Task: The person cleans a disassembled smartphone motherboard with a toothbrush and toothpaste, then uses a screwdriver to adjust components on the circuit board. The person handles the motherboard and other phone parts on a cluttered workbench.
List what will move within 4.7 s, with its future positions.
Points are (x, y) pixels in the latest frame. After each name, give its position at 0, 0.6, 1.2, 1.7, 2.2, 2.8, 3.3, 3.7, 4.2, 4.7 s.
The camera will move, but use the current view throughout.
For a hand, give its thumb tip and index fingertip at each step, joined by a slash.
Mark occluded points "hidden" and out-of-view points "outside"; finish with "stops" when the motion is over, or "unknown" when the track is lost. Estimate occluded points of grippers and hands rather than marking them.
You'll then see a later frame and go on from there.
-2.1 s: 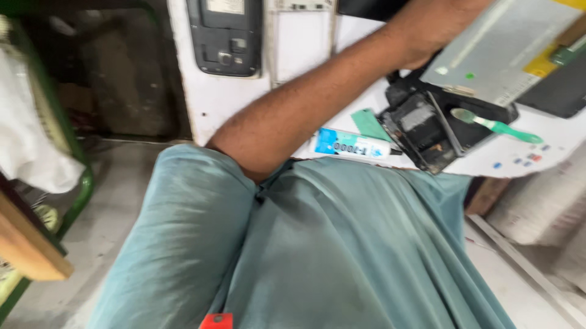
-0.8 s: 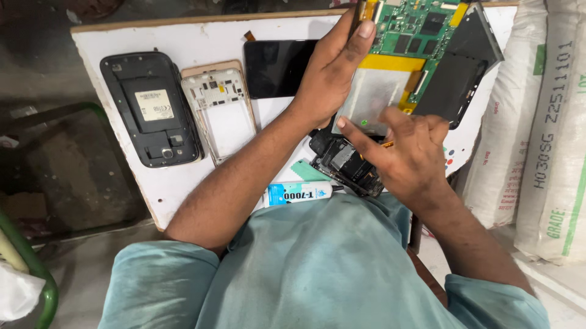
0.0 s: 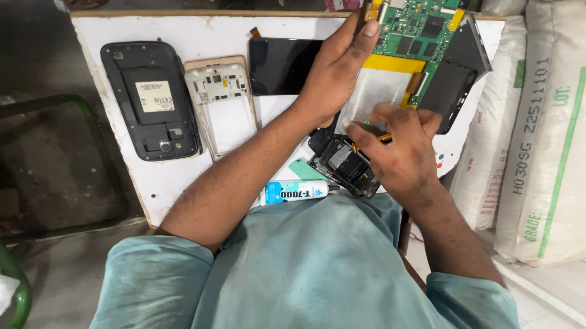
opened tablet with green circuit board: (397, 63) (397, 59) (394, 59) (390, 58) stops
orange precision screwdriver: (383, 139) (358, 144) (430, 153) (536, 155) (535, 145) (461, 150) (404, 137) stops
left hand: (373, 29)/(390, 17) (369, 26)/(386, 24) (365, 26)/outside (359, 24)/(377, 11) (354, 20)/(373, 12) (353, 22)/(373, 17) (359, 23)/(377, 8) stops
right hand: (362, 139)/(349, 127) (360, 129)/(351, 126) (421, 117)/(424, 121) (534, 118)/(531, 119) (539, 117)/(523, 128) (434, 115)/(482, 91) (376, 111)/(414, 86) (368, 113)/(416, 82) (375, 118)/(419, 78) (372, 124)/(419, 79)

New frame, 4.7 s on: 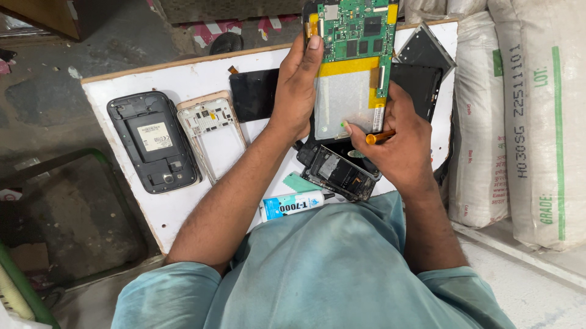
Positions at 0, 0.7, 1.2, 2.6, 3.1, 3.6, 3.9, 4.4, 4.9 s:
orange precision screwdriver: (379, 138) (381, 137) (454, 107) (407, 27) (397, 37) (396, 38) (387, 42) (385, 48) (379, 46)
green and white toothbrush: (381, 151) (381, 151) (381, 151) (387, 108) (378, 121) stops
left hand: (314, 43)/(334, 29) (315, 44)/(333, 32) (316, 41)/(337, 29) (326, 51)/(337, 42) (326, 50)/(337, 40) (327, 52)/(338, 43) (339, 63)/(342, 43) stops
right hand: (350, 128)/(383, 81) (352, 126)/(381, 81) (427, 100)/(417, 80) (407, 43)/(398, 25) (395, 46)/(383, 38) (394, 46)/(384, 38) (383, 50)/(376, 44) (386, 50)/(377, 47) (377, 56)/(371, 46)

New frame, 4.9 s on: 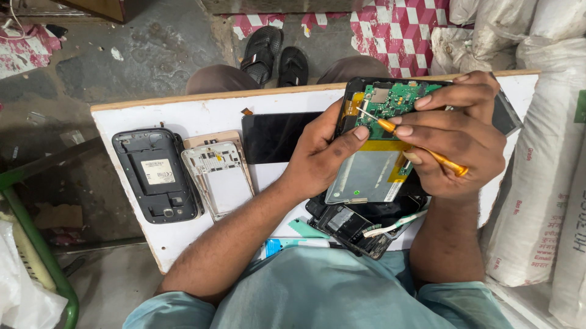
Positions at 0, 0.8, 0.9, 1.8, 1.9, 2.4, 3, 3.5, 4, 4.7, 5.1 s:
opened tablet with green circuit board: (383, 143) (384, 143) (384, 143) (382, 142) (381, 144) (382, 141) (380, 145) (401, 164) (399, 143) stops
orange precision screwdriver: (413, 141) (421, 142) (421, 142) (520, 100) (526, 82) (448, 87) (441, 84) (446, 83) (469, 81) (470, 90) (466, 86)
left hand: (363, 132)/(372, 103) (364, 131)/(372, 103) (364, 131)/(372, 103) (364, 129)/(370, 97) (352, 123)/(363, 92) (360, 134)/(349, 90) (320, 102)/(343, 97) (327, 106)/(355, 102) (353, 130)/(339, 96) (364, 125)/(357, 105) (356, 122)/(350, 107)
right hand: (406, 158)/(404, 132) (418, 152)/(411, 132) (415, 151)/(410, 131) (494, 139)/(508, 88) (505, 119)/(522, 65) (453, 106)/(438, 68) (448, 95)/(434, 72) (469, 97)/(449, 80) (478, 91)/(463, 74) (476, 98)/(464, 72) (453, 105)/(458, 72)

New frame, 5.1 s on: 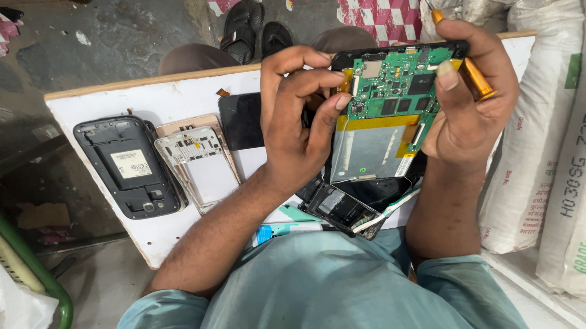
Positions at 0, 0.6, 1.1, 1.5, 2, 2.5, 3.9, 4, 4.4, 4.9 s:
opened tablet with green circuit board: (384, 119) (384, 117) (382, 119) (379, 120) (375, 118) (375, 122) (361, 122) stops
orange precision screwdriver: (458, 49) (457, 49) (457, 53) (456, 53) (450, 56) (452, 54) (469, 67) (470, 67) (468, 65) (467, 61)
left hand: (342, 95)/(334, 79) (330, 86)/(336, 78) (329, 90)/(327, 64) (334, 94)/(336, 85) (330, 95)/(328, 87) (332, 101)/(324, 88) (349, 103)/(338, 83) (349, 103)/(338, 83) (348, 103)/(338, 85) (348, 100)/(337, 76)
right hand: (443, 71)/(449, 34) (447, 68)/(448, 34) (443, 74)/(449, 32) (445, 78)/(448, 24) (469, 72)/(441, 25) (444, 78)/(432, 52) (437, 81)/(420, 66) (436, 80)/(419, 68) (432, 74)/(415, 66) (434, 75)/(414, 65)

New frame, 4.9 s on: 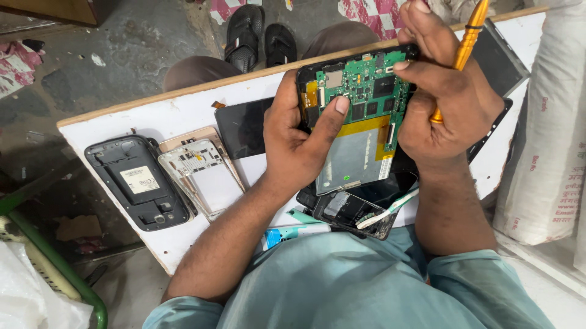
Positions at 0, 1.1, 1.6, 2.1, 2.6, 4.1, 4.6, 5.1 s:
orange precision screwdriver: (463, 52) (462, 50) (461, 51) (448, 40) (452, 35) (468, 52) (463, 59) (476, 54)
left hand: (343, 102)/(330, 79) (339, 103)/(328, 82) (340, 103)/(330, 81) (336, 90)/(324, 59) (338, 77)/(329, 63) (337, 94)/(333, 79) (337, 95)/(331, 76) (335, 95)/(331, 73)
right hand: (430, 70)/(406, 61) (428, 66)/(407, 61) (425, 64)/(402, 62) (419, 65)/(395, 47) (418, 62)/(397, 51) (430, 67)/(409, 57) (427, 69)/(404, 61) (432, 67)/(412, 65)

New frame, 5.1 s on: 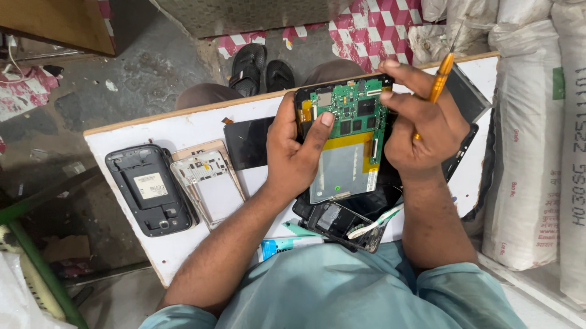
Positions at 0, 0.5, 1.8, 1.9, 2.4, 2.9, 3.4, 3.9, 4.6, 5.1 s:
opened tablet with green circuit board: (343, 140) (343, 136) (338, 136) (338, 137) (334, 133) (337, 126) (330, 138) (328, 149) (337, 130) (338, 141)
orange precision screwdriver: (438, 85) (404, 116) (393, 109) (393, 108) (365, 110) (354, 104) (336, 108) (363, 127) (431, 196) (418, 196)
left hand: (328, 116)/(324, 98) (323, 120)/(319, 102) (322, 116)/(319, 92) (321, 116)/(318, 92) (318, 106)/(317, 83) (321, 88)/(321, 83) (313, 92)/(311, 88) (308, 104)/(303, 101) (309, 100)/(308, 94) (322, 114)/(322, 99)
right hand: (406, 94)/(389, 92) (374, 142)/(361, 127) (366, 126)/(358, 122) (366, 128)/(352, 119) (355, 116)/(341, 114) (353, 122)/(336, 115) (346, 133)/(326, 125) (365, 154)/(336, 133) (435, 225)/(430, 167) (412, 193)/(411, 173)

